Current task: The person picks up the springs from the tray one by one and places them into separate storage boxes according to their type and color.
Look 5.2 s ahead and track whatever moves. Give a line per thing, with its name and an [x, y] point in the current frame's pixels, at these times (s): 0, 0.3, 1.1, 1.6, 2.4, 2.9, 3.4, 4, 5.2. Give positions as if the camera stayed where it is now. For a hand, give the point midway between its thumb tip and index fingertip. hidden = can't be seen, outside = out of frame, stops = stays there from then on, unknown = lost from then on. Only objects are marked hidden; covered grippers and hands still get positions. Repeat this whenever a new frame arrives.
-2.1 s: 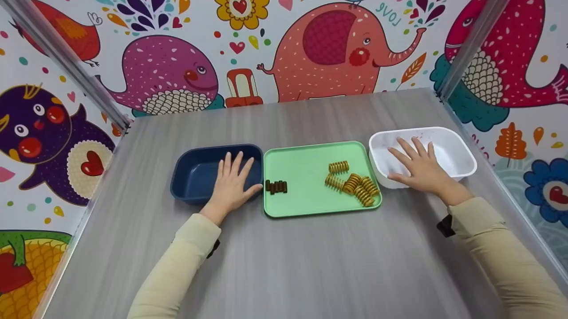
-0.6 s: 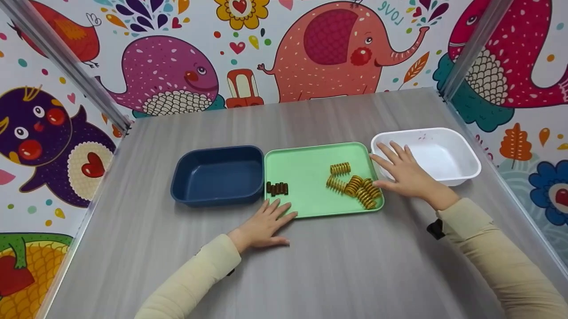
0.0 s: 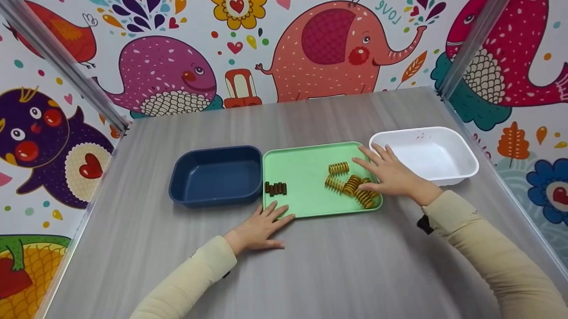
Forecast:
yellow coil spring: [338, 168] [338, 168] [338, 168] [336, 169] [337, 171] [337, 169] [338, 167] [337, 163] [371, 135]
right hand: [355, 177] [349, 175] [334, 171] [333, 172] [335, 173] [334, 173] [331, 174] [333, 170] [363, 143]

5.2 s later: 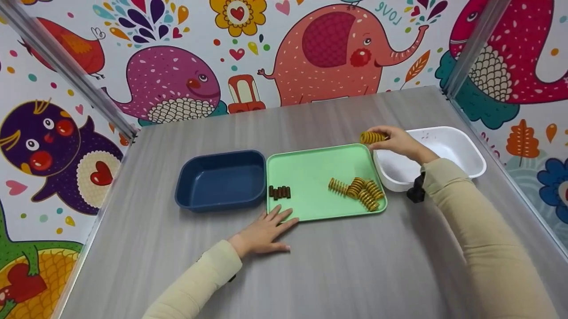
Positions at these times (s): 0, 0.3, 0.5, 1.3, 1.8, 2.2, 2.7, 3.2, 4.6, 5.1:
yellow coil spring: [373, 137] [384, 133] [389, 132] [396, 155] [396, 161] stops
right hand: [366, 145] [377, 140] [382, 140] [394, 165] [397, 171] [396, 169] [394, 154] [378, 153] [339, 186] [331, 189]

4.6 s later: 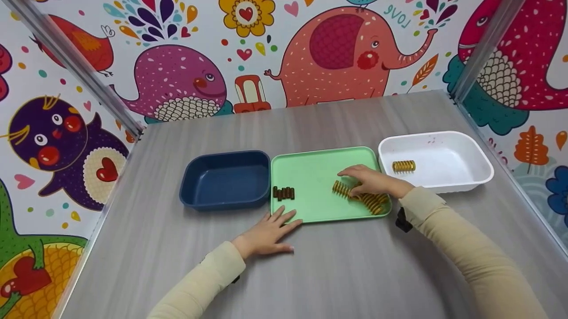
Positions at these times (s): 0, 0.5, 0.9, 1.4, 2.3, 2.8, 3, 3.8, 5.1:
yellow coil spring: [343, 190] [337, 188] [333, 188] [333, 190] [335, 180] [342, 164] [349, 157] [398, 140] [425, 160]
right hand: [343, 188] [335, 191] [331, 196] [329, 198] [331, 187] [336, 170] [342, 163] [392, 146] [421, 166]

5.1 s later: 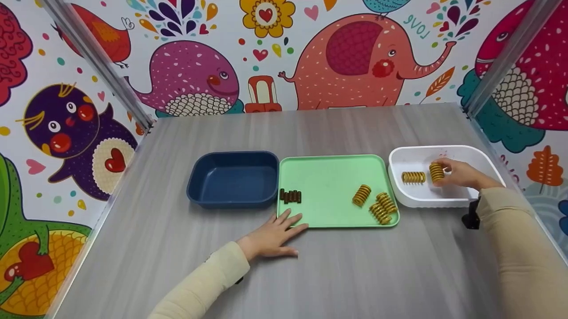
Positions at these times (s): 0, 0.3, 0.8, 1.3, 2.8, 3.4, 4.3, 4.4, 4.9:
yellow coil spring: [437, 173] [436, 178] [434, 184] stops
right hand: [431, 179] [431, 185] [430, 189] [431, 184] [367, 187] [358, 196] [356, 199] [354, 198] [350, 199]

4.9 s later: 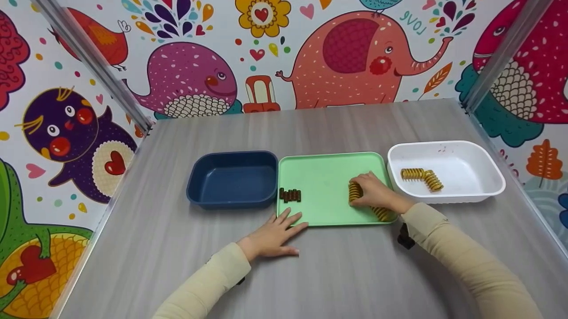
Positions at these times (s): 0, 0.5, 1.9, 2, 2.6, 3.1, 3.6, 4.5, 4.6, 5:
yellow coil spring: [354, 192] [355, 185] [411, 152] [415, 154] [438, 157] [446, 165] [444, 166] stops
right hand: [349, 197] [351, 190] [406, 160] [409, 160] [432, 163] [439, 169] [438, 172] [438, 173] [438, 172] [439, 165]

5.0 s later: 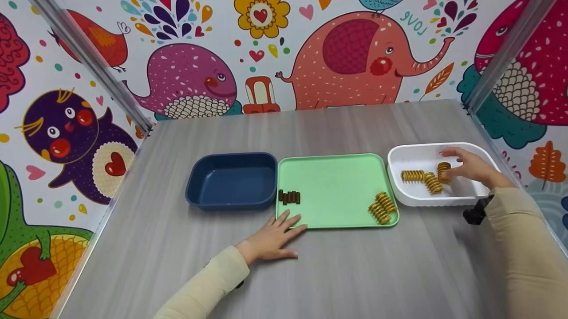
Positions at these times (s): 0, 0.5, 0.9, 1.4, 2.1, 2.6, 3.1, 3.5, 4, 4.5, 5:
yellow coil spring: [379, 214] [379, 214] [379, 214] [379, 214] [379, 214] [376, 212] [366, 209] [367, 208] [365, 206] [361, 199] [365, 189]
right hand: [439, 167] [428, 161] [411, 170] [389, 196] [377, 217] [372, 217] [359, 213] [362, 213] [360, 214] [354, 208] [358, 196]

